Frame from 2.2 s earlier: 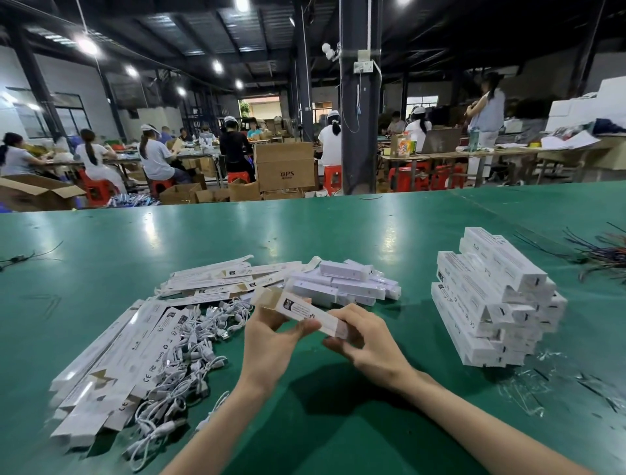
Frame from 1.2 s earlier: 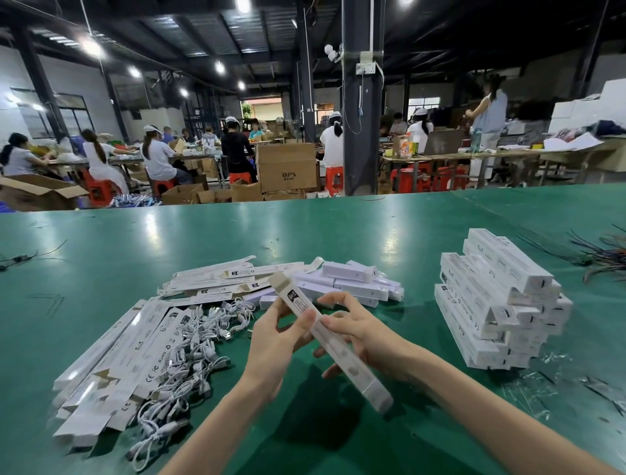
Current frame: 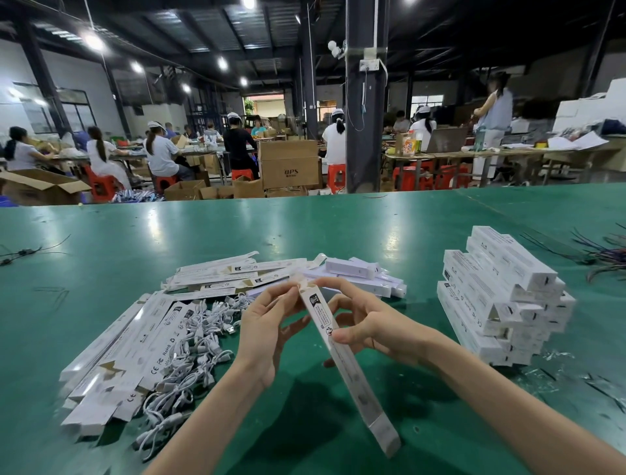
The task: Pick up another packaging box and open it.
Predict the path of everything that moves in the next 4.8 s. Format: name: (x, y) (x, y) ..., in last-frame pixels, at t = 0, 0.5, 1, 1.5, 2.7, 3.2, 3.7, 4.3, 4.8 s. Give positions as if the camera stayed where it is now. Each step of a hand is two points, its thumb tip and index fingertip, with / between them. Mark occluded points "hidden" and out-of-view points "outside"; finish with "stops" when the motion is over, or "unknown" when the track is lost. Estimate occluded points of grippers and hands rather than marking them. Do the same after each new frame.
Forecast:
long white printed packaging box: (347, 364) (369, 363) (376, 360) (381, 363) (389, 371) (386, 362) (387, 360) (387, 364) (390, 367)
left hand: (298, 293)/(304, 289) (313, 308)/(313, 290) (310, 306)/(319, 306) (317, 306)/(328, 315) (325, 308)/(329, 308) (322, 310)/(326, 303) (323, 314)/(325, 312) (322, 315)/(324, 317) (323, 315)/(319, 322)
right hand: (332, 340)/(307, 289) (344, 341)/(315, 305) (323, 329)/(312, 305) (332, 328)/(319, 310) (335, 329)/(325, 316) (336, 324)/(329, 298) (334, 322)/(318, 304) (331, 324)/(321, 305) (332, 327)/(320, 308)

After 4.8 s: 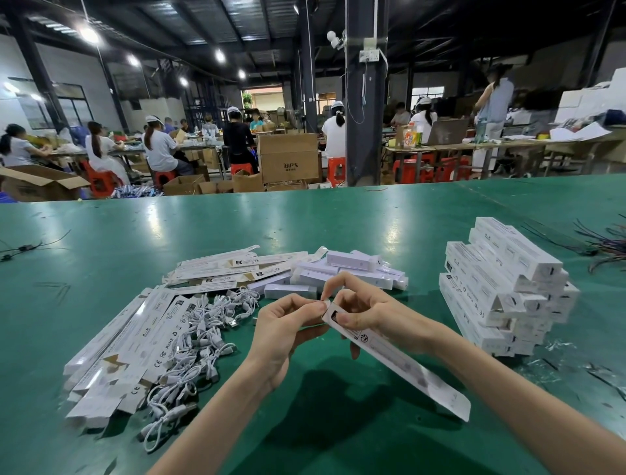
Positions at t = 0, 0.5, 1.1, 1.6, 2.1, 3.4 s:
long white printed packaging box: (393, 358) (389, 350) (382, 365) (340, 323) (308, 316) (312, 304)
pale lavender bar-shaped product: (369, 277) (369, 277) (369, 277) (369, 277) (369, 277) (344, 249)
left hand: (326, 307)/(322, 314) (323, 311)/(321, 317) (319, 304)/(318, 303) (324, 337)/(325, 289) (331, 310)/(310, 318) (328, 312)/(317, 296)
right hand: (335, 319)/(323, 300) (330, 312)/(324, 300) (319, 306)/(318, 291) (318, 305)/(305, 314) (382, 297)/(384, 268) (380, 236)/(361, 224)

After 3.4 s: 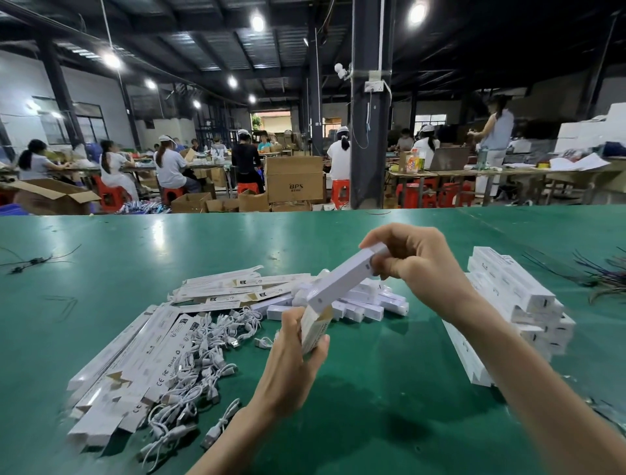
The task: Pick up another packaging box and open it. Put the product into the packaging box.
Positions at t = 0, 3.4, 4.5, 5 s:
coiled white USB cable: (221, 423) (312, 325) hidden hidden
left hand: (329, 336)/(319, 320) (328, 331)/(321, 315) (321, 330)/(311, 316) (321, 327)/(304, 322)
right hand: (381, 264)/(362, 253) (324, 338)/(324, 334) (300, 341)/(302, 337) (312, 312)/(295, 301)

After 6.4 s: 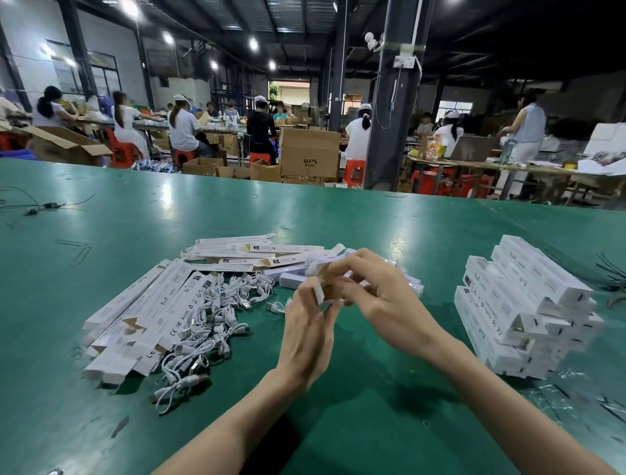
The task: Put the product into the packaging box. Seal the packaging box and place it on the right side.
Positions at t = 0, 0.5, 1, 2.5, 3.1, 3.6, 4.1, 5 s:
long white printed packaging box: (323, 291) (337, 292) (348, 298) (348, 294) (359, 301) (350, 295) (348, 296) (359, 324)
left hand: (341, 296)/(325, 288) (350, 306)/(338, 289) (354, 314)/(341, 289) (358, 311)/(342, 297) (364, 320)/(353, 293) (355, 309)/(345, 289) (355, 312)/(344, 290) (334, 295)/(351, 281)
right hand: (337, 279)/(321, 281) (340, 282)/(329, 244) (342, 300)/(340, 281) (341, 277)/(335, 278) (349, 284)/(353, 240) (349, 283)/(336, 272) (346, 281)/(337, 274) (341, 336)/(330, 297)

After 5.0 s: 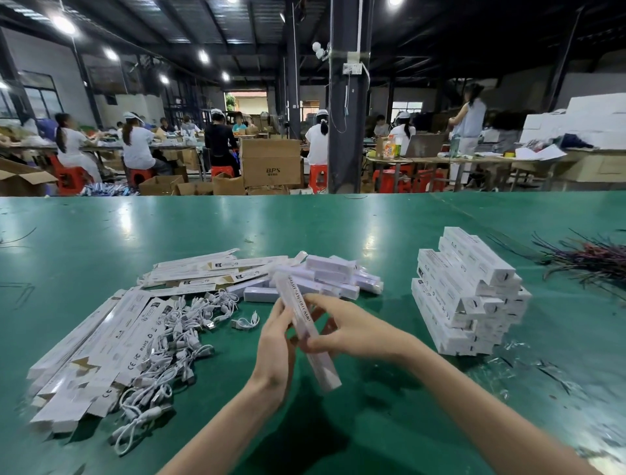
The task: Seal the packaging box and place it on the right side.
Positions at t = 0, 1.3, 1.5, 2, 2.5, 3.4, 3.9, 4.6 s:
long white printed packaging box: (307, 331) (413, 292) (420, 289) (426, 288) (438, 313) stops
long white printed packaging box: (256, 272) (256, 272) (256, 272) (261, 267) (266, 235) (329, 298) (318, 298) (313, 314)
left hand: (293, 305)/(309, 288) (234, 273)/(232, 261) (246, 265)/(239, 262) (249, 270)/(236, 268) (244, 258)/(243, 260) (305, 339)/(313, 318) (303, 333)/(307, 308) (290, 302)/(298, 294)
right hand: (301, 344)/(289, 307) (406, 330)/(396, 324) (414, 328)/(404, 322) (427, 327)/(415, 321) (372, 306)/(365, 293) (309, 330)/(322, 306) (310, 315)/(317, 277) (319, 328)/(300, 295)

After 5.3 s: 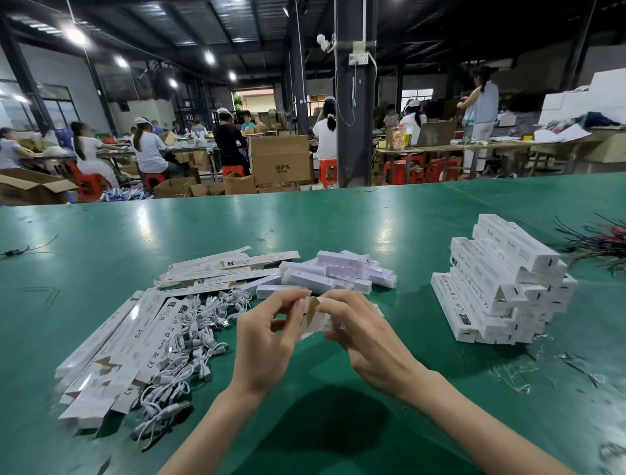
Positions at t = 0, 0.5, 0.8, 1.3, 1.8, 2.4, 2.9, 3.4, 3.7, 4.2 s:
long white printed packaging box: (317, 316) (328, 301) (324, 308) (334, 372) (324, 379) (315, 299) (315, 314) (297, 326) (288, 332) (278, 335)
left hand: (302, 303)/(313, 293) (326, 316)/(308, 283) (326, 314)/(292, 268) (304, 302)/(301, 288) (313, 314)/(316, 303) (317, 316)/(316, 269) (318, 328)/(330, 298) (330, 330)/(326, 293) (329, 330)/(332, 295) (324, 329)/(327, 296)
right hand: (332, 326)/(312, 299) (349, 313)/(338, 290) (319, 321)/(323, 286) (313, 334)/(311, 279) (312, 343)/(316, 305) (332, 301)/(327, 287) (355, 303)/(345, 300) (337, 312)/(338, 311) (342, 310)/(340, 314) (332, 323)/(329, 307)

